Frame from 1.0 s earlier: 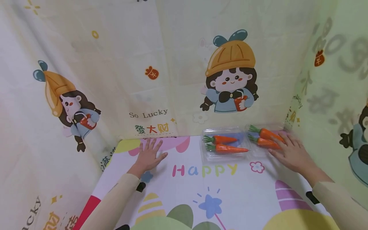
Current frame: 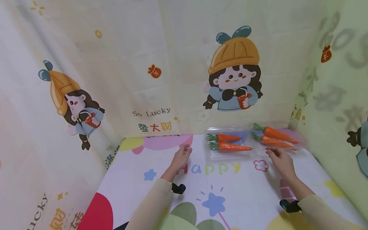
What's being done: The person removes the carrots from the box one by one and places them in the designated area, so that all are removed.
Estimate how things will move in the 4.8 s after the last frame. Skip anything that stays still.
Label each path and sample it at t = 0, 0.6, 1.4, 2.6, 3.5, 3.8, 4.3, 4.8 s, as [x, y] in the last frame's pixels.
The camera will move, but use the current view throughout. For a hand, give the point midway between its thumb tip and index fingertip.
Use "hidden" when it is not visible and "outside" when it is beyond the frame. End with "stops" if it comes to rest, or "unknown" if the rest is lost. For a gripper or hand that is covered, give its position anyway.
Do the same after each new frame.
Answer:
clear plastic clamshell box: [229, 142] [229, 142] [229, 142] [225, 144] [220, 150] [219, 152] [218, 156] [217, 161]
orange carrot with green top: [231, 147] [231, 147] [231, 147] [226, 149] [221, 155] [220, 157] [220, 162] [219, 167]
orange carrot with green top: [226, 138] [226, 138] [226, 138] [221, 140] [218, 145] [217, 147] [216, 151] [216, 155]
left hand: [190, 148] [200, 153] [205, 153] [201, 155] [195, 158] [194, 160] [196, 167] [193, 173]
right hand: [270, 152] [261, 151] [257, 152] [254, 154] [248, 159] [248, 162] [248, 167] [248, 173]

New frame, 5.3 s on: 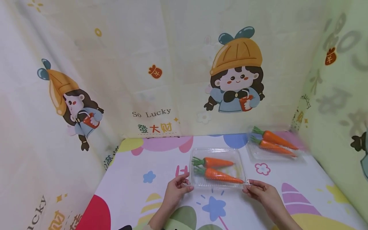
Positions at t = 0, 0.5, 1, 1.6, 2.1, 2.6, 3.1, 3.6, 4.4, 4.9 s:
left hand: [191, 182] [191, 184] [191, 185] [191, 187] [189, 183] [190, 173] [192, 172] [194, 168] [194, 161] [191, 157]
right hand: [249, 185] [248, 186] [246, 186] [246, 186] [246, 184] [247, 184] [249, 178] [247, 175] [242, 170] [242, 175]

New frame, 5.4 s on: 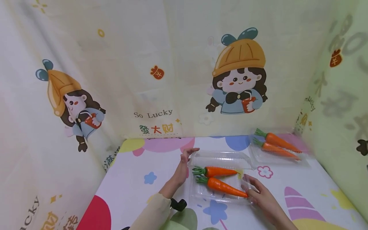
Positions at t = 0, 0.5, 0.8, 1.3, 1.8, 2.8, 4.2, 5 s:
clear plastic clamshell box: [220, 180] [219, 183] [219, 183] [220, 185] stops
left hand: [190, 153] [187, 150] [189, 151] [191, 156] [192, 164] [191, 180] [194, 186] [194, 186]
right hand: [245, 183] [245, 185] [246, 185] [246, 185] [250, 182] [220, 197] [214, 194] [213, 190]

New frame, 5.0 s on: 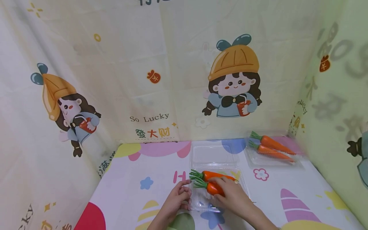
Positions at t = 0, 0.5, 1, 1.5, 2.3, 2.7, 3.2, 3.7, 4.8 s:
orange carrot with green top: [221, 192] [219, 187] [224, 188] [234, 187] [250, 189] [254, 192] [258, 195] [259, 196] [261, 196]
right hand: [210, 193] [211, 184] [219, 177] [233, 174] [250, 175] [254, 179] [257, 183] [258, 184] [261, 180]

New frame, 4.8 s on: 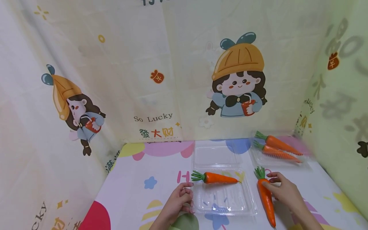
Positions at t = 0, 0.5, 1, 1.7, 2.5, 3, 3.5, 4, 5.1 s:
right hand: [266, 181] [266, 178] [255, 176] [231, 176] [216, 182] [213, 186] [213, 189] [211, 185] [215, 172]

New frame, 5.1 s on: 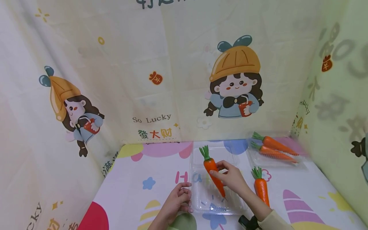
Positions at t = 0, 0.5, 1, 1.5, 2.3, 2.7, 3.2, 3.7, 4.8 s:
orange carrot with green top: [213, 173] [216, 175] [222, 178] [230, 179] [242, 184] [252, 188] [269, 194] [278, 198] [275, 198]
right hand: [213, 172] [217, 169] [224, 172] [233, 173] [244, 176] [255, 180] [273, 184] [280, 188] [279, 187]

